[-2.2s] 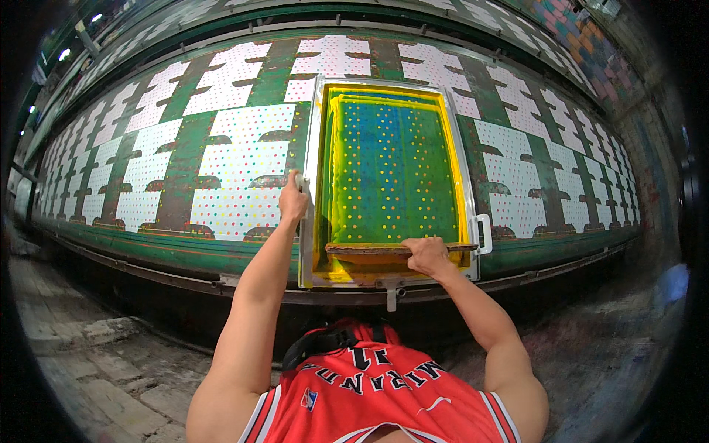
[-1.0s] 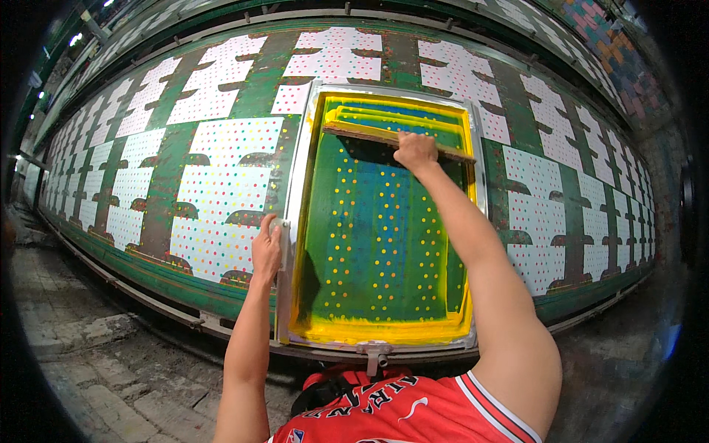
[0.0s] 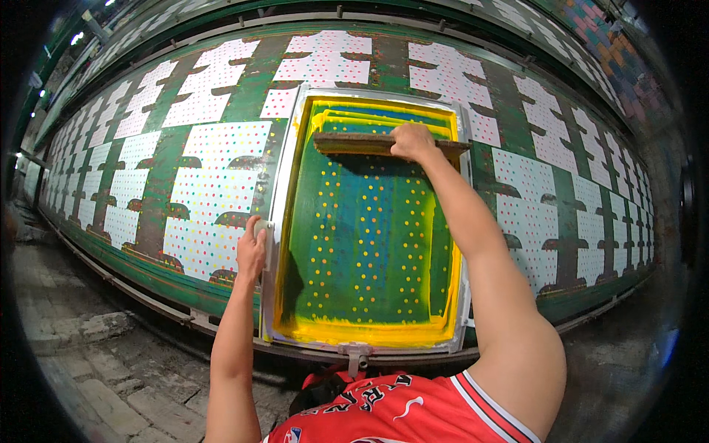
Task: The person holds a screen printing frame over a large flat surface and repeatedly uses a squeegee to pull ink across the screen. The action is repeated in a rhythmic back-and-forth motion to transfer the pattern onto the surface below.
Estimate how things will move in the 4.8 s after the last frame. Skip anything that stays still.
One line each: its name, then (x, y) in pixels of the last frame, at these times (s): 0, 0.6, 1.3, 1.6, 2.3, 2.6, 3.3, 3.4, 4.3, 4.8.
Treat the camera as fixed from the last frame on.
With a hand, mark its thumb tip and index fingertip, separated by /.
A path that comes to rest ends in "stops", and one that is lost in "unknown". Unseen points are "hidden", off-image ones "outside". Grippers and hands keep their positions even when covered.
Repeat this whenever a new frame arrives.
metal screen printing frame with green dotted mesh: (369, 212) (380, 221) (377, 218) (382, 227) (408, 221) (493, 222) (527, 235) (529, 234) (530, 238) (525, 232)
wooden squeegee: (391, 145) (376, 317) (361, 336) (526, 327) stops
left hand: (263, 231)/(258, 218) (266, 225)/(260, 208) (261, 221)/(255, 204) (259, 224)/(254, 204) (260, 211)/(259, 183) (373, 229)/(370, 200) (435, 245)/(430, 223) (437, 246)/(431, 224) (444, 247)/(438, 224) (392, 195)/(391, 188)
right hand: (399, 148)/(399, 144) (382, 327)/(383, 321) (403, 337)/(416, 323) (475, 291)/(483, 287) (487, 284)/(489, 288) (552, 270)/(549, 275) (572, 275)/(568, 285) (573, 275)/(568, 285) (562, 280)/(569, 272) (527, 289)/(532, 281)

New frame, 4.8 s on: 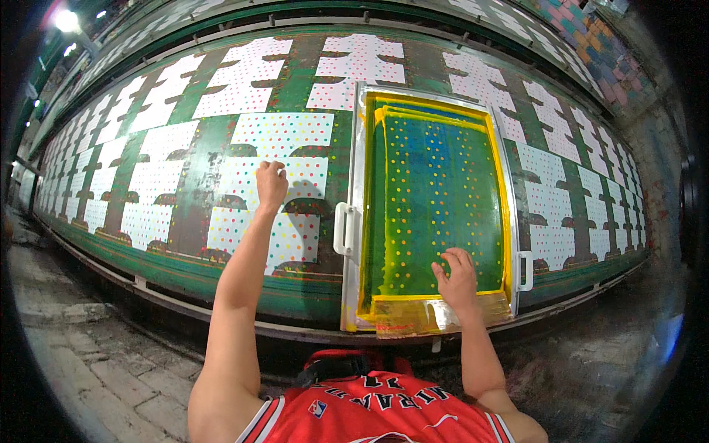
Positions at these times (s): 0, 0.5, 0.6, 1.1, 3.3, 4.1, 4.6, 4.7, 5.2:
metal screen printing frame with green dotted mesh: (433, 199) (433, 199) (433, 199) (433, 199) (445, 219) (445, 203) (447, 199) stops
wooden squeegee: (443, 313) (443, 313) (443, 313) (443, 313) (456, 317) (453, 179) (446, 121) (447, 127) (444, 114)
left hand: (284, 171)/(284, 166) (297, 149)/(291, 146) (297, 148)/(291, 147) (299, 216)/(296, 217) (338, 215)/(334, 197) (336, 215)/(330, 202) stops
right hand: (436, 266)/(445, 257) (413, 269)/(423, 261) (415, 271)/(425, 263) (422, 278)/(431, 270) (464, 325)/(464, 317) (458, 187)/(459, 181) (448, 128)/(448, 125) (449, 136)/(450, 132) (449, 121)/(442, 113)

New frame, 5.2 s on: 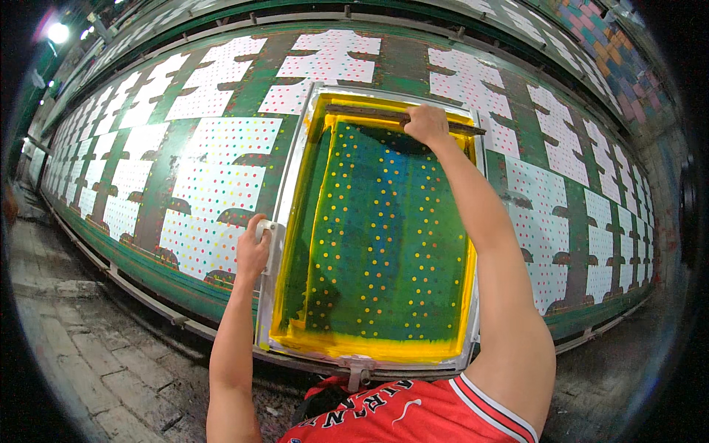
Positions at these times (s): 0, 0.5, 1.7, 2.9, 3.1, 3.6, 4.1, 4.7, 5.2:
metal screen printing frame with green dotted mesh: (379, 220) (377, 220) (388, 229) (376, 224) (380, 222) (385, 228) (387, 229) (389, 222) (395, 233)
wooden squeegee: (407, 119) (393, 125) (378, 328) (411, 127) (406, 145) (396, 260) (379, 324) (518, 338) (518, 338)
left hand: (268, 232)/(264, 218) (268, 232)/(265, 217) (270, 220)/(267, 203) (267, 231)/(262, 216) (267, 231)/(262, 217) (268, 225)/(265, 207) (267, 224)/(264, 202) (262, 217)/(256, 199) (262, 217)/(255, 209)
right hand: (413, 127)/(408, 117) (397, 129)/(399, 124) (383, 358)/(386, 352) (414, 132)/(415, 128) (416, 152)/(417, 148) (405, 286)/(407, 280) (384, 365)/(386, 355) (434, 353)/(445, 339) (490, 301)/(497, 291)

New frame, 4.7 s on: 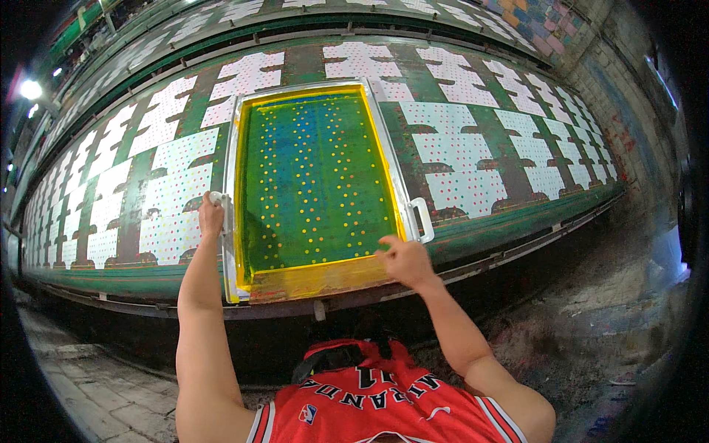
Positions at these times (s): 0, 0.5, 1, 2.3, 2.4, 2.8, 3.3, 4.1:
metal screen printing frame with green dotted mesh: (317, 181) (316, 178) (317, 180) (450, 160) (451, 159) (454, 161) (457, 163) (452, 165)
wooden squeegee: (323, 278) (323, 278) (323, 278) (323, 278) (323, 278) (323, 278) (323, 278) (470, 251)
left hand: (216, 201)/(209, 189) (216, 202)/(210, 199) (210, 201)/(207, 203) (355, 178)/(352, 182) (357, 179)/(353, 183) (360, 178)/(355, 183) (369, 178)/(361, 180) (376, 178)/(368, 179)
right hand: (378, 259)/(385, 246) (421, 210)/(427, 204) (419, 211)/(417, 208) (523, 189)/(519, 189) (525, 189)/(520, 189) (527, 190)/(522, 189) (527, 190)/(522, 189) (505, 251)/(502, 233)

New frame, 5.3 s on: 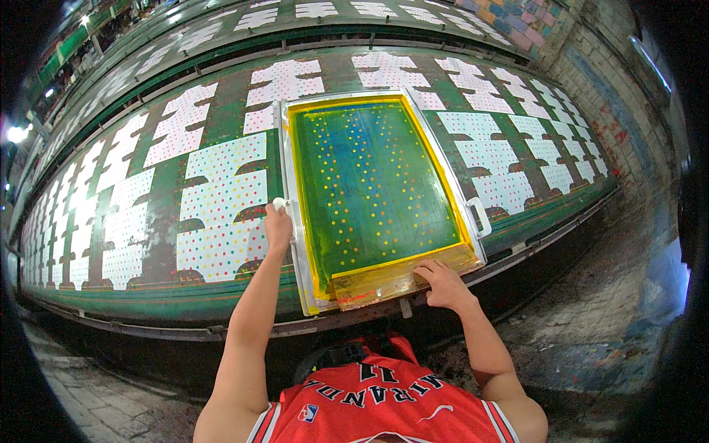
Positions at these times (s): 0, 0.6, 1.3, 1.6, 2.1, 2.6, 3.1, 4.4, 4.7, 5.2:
wooden squeegee: (408, 278) (407, 278) (408, 277) (406, 277) (407, 278) (407, 277) (407, 277) (411, 265) (408, 277) (382, 197)
right hand: (431, 291)/(418, 272) (431, 292)/(417, 271) (432, 290)/(418, 271) (432, 289)/(419, 272) (432, 289)/(418, 271) (433, 288)/(418, 271) (432, 287)/(418, 271) (423, 268)/(413, 260) (420, 284)/(416, 274) (390, 200)/(389, 193)

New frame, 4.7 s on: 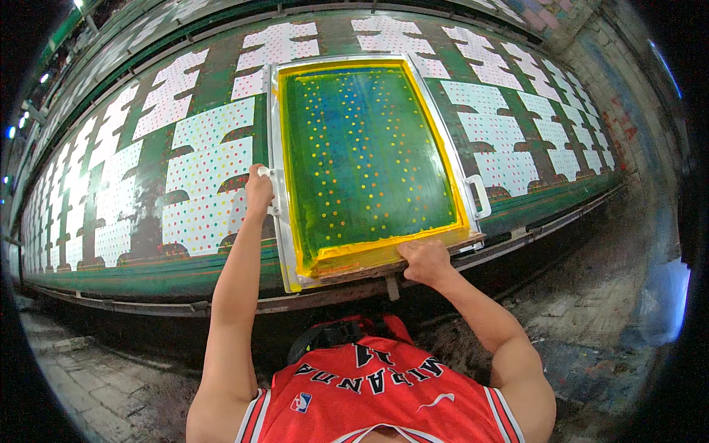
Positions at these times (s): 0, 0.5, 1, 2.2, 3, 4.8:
wooden squeegee: (399, 254) (377, 164) (354, 81) (377, 164) (396, 255) (394, 259)
left hand: (264, 178)/(263, 166) (262, 181)/(259, 172) (259, 186)/(255, 176) (259, 181)/(254, 169) (255, 176)/(250, 163) (253, 181)/(248, 171)
right hand: (410, 264)/(407, 253) (383, 171)/(383, 163) (358, 82)/(359, 80) (385, 164)/(384, 161) (408, 273)/(398, 255) (490, 206)/(489, 205)

